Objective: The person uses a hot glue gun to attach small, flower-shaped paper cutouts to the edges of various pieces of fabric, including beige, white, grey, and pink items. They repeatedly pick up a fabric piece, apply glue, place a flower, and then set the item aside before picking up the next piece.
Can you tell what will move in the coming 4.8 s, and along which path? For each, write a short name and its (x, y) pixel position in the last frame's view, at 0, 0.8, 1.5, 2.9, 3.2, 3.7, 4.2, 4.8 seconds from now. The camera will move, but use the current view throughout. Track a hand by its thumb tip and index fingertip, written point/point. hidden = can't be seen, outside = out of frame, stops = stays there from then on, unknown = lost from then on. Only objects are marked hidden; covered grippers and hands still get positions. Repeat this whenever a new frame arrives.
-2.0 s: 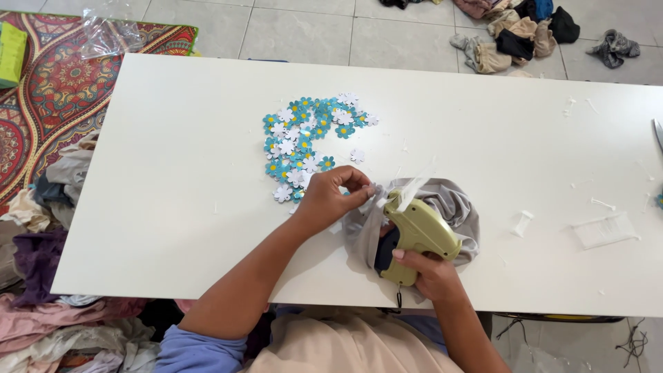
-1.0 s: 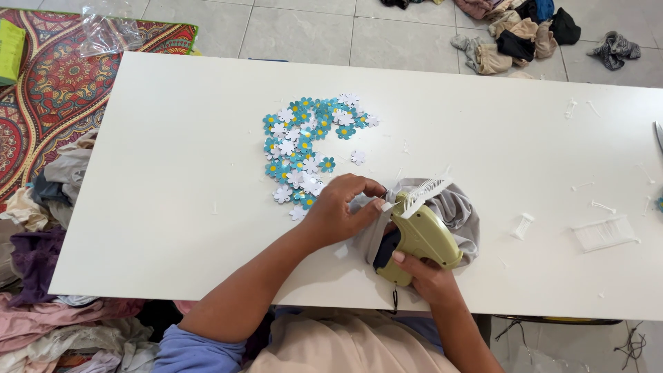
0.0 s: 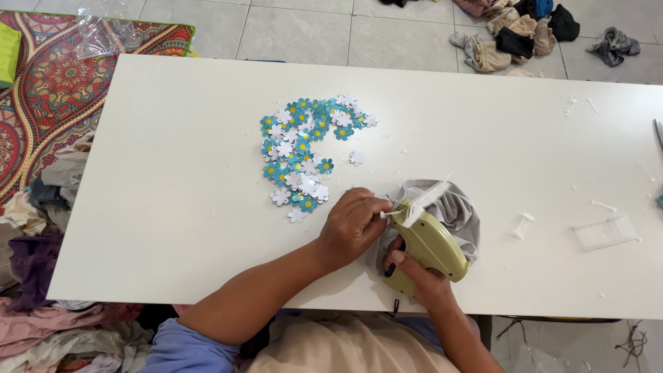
olive green tagging gun: (427, 242) (507, 181) (496, 182) hidden hidden hidden (500, 191) (500, 191)
grey underwear: (441, 220) (427, 232) (134, 187) (57, 201) stops
light pink lace underwear: (52, 325) (52, 325) hidden (27, 320) (31, 328) outside (242, 271) (402, 253)
dark pink underwear: (122, 313) (122, 313) (122, 313) (122, 313) (114, 319) outside outside (156, 363)
left hand: (385, 210)/(388, 206) (394, 227)/(389, 217) outside (118, 310)/(94, 305) (74, 334)/(73, 327) outside outside (310, 299)/(318, 279)
right hand: (395, 253)/(391, 247) (494, 209)/(533, 186) (464, 225)/(482, 204) (315, 296)/(307, 279) (280, 314)/(273, 302) outside/(130, 371) (238, 269)/(240, 262) (476, 254)/(465, 242)

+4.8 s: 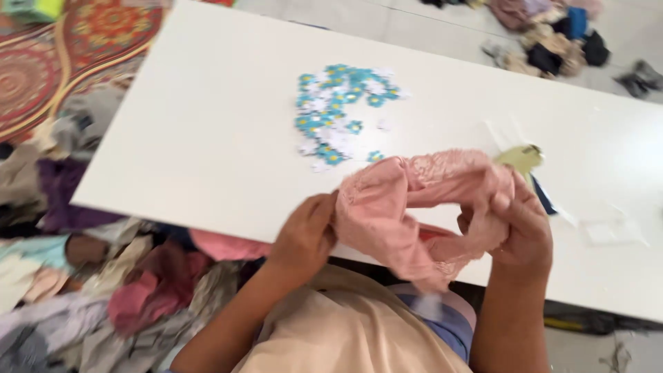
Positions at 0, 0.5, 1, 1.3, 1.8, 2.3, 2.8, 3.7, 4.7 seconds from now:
light pink lace underwear: (414, 212) (420, 235) (411, 241) (409, 242) (401, 234) (410, 237) (445, 234) (443, 226) (428, 245)
left hand: (327, 228)/(339, 208) (381, 236)/(391, 225) (341, 217)/(357, 215) (348, 228)/(354, 219) (361, 232)/(365, 230) (393, 193)/(393, 187) (442, 147)/(466, 134) (392, 175)/(403, 174) (418, 205)/(428, 191)
right hand: (494, 193)/(485, 184) (513, 208)/(505, 183) (519, 282)/(509, 270) (526, 291)/(513, 282) (420, 277)/(442, 237) (456, 212)/(466, 207) (531, 231)/(533, 252) (567, 263)/(563, 254) (468, 202)/(468, 204)

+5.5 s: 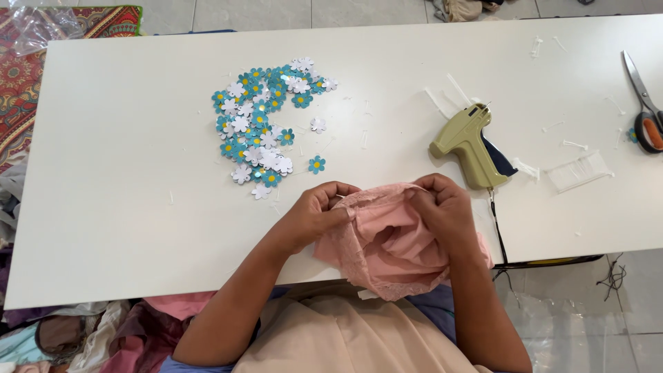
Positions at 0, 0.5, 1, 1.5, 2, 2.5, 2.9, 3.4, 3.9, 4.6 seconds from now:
olive green tagging gun: (467, 141) (461, 135) (458, 220) (413, 235) (406, 237) (404, 239) (403, 238) (406, 250) (404, 252) (408, 245)
light pink lace underwear: (392, 240) (396, 238) (378, 238) (383, 240) (395, 238) (395, 237) (395, 238) (394, 234) (395, 231) (398, 225)
left hand: (355, 211)/(362, 198) (350, 208)/(362, 204) (344, 208)/(354, 195) (342, 211)/(350, 193) (353, 210)/(353, 199) (339, 205)/(339, 189) (353, 204)/(355, 190) (352, 233)/(357, 222) (350, 226)/(348, 213) (352, 235)/(346, 213)
right hand: (410, 190)/(411, 186) (447, 165)/(490, 136) (477, 244)/(443, 213) (419, 254)/(393, 229) (404, 264)/(386, 230) (399, 266)/(384, 229) (398, 267)/(382, 229) (393, 272)/(385, 230) (387, 272)/(372, 232) (395, 262)/(392, 231)

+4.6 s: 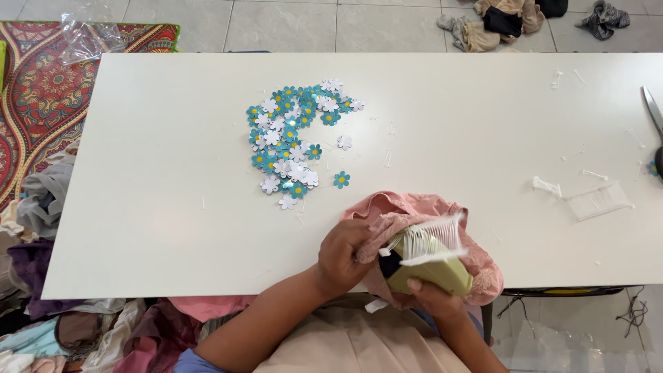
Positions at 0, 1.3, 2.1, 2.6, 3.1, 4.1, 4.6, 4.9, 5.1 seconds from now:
olive green tagging gun: (427, 264) (451, 235) (443, 221) (446, 221) (446, 221) (447, 222) (442, 216) stops
light pink lace underwear: (420, 243) (419, 243) (407, 239) (408, 240) (407, 240) (406, 239) (404, 242) stops
blue and white paper flower: hidden hidden hidden hidden hidden (317, 162) (331, 162) (328, 162) (333, 154)
left hand: (377, 250)/(371, 229) (310, 160)/(309, 153) (308, 184)/(305, 164) (304, 163)/(303, 143) (291, 161)/(286, 133) (312, 155)/(317, 155) (330, 172)/(325, 161) (331, 176)/(331, 168) (337, 163)/(326, 167)
right hand: (413, 281)/(411, 250) (405, 234)/(416, 217) (415, 233)/(419, 216) (417, 233)/(421, 210) (416, 233)/(421, 208) (417, 233)/(421, 212) (420, 235)/(420, 221) (416, 239)/(414, 213) (416, 240)/(413, 213)

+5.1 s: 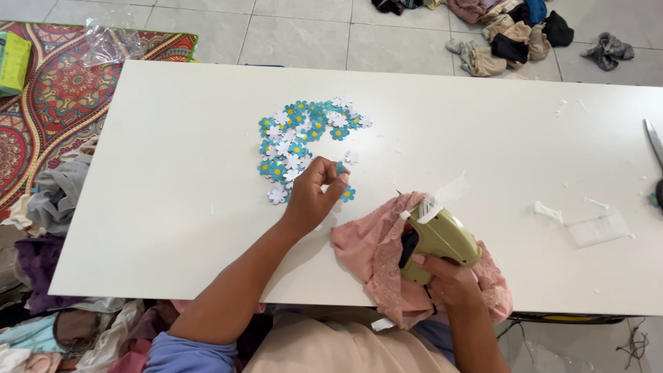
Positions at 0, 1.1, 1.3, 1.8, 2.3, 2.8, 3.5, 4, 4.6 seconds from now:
olive green tagging gun: (440, 238) (433, 237) (433, 237) (430, 242) (427, 244) (435, 246) (481, 179) stops
light pink lace underwear: (404, 259) (413, 262) (413, 263) (423, 263) (423, 263) (422, 265) (420, 266) (368, 272) (136, 214)
blue and white paper flower: (341, 169) (383, 192) (385, 195) hidden hidden hidden hidden hidden hidden
left hand: (345, 178)/(333, 181) (377, 193)/(381, 186) (380, 197)/(384, 192) (382, 206)/(389, 194) (390, 212)/(392, 199) (384, 205)/(384, 186) (397, 235)/(403, 210) (345, 270)/(337, 219) (92, 190)/(69, 167)
right hand: (418, 258)/(416, 231) (412, 256)/(415, 234) (411, 256)/(414, 236) (405, 256)/(411, 233) (402, 253)/(404, 236) (411, 260)/(411, 238) (471, 206)/(504, 182) (393, 244)/(384, 242) (365, 273)/(358, 243)

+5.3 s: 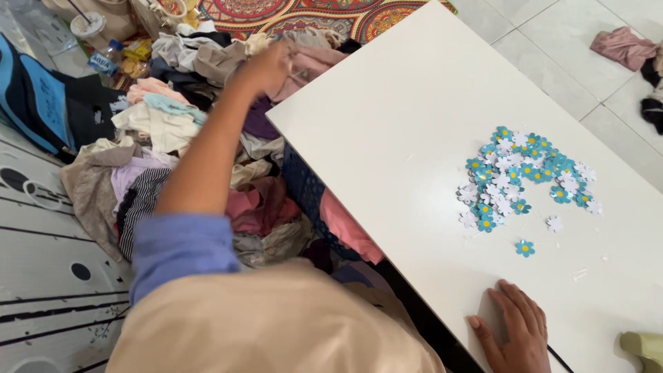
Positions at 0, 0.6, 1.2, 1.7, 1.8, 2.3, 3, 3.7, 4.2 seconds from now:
light pink lace underwear: (309, 66) (293, 61) stops
dark pink underwear: (259, 207) (266, 205) (253, 192) (442, 264) (528, 309) (539, 329) (577, 342) (542, 335) (554, 339)
left hand: (285, 63)/(284, 60) (269, 213)/(252, 208) (227, 154)/(234, 163) (441, 241)/(475, 215) (540, 284)/(575, 259) (517, 249)/(521, 240) (512, 235)/(545, 235) (510, 253)/(523, 263) (517, 272)/(510, 273)
right hand: (474, 320)/(494, 291) (469, 305)/(480, 284) (498, 314)/(499, 298) (583, 358)/(596, 344) (545, 340)/(581, 324) (640, 371)/(656, 366) outside outside (643, 359)/outside

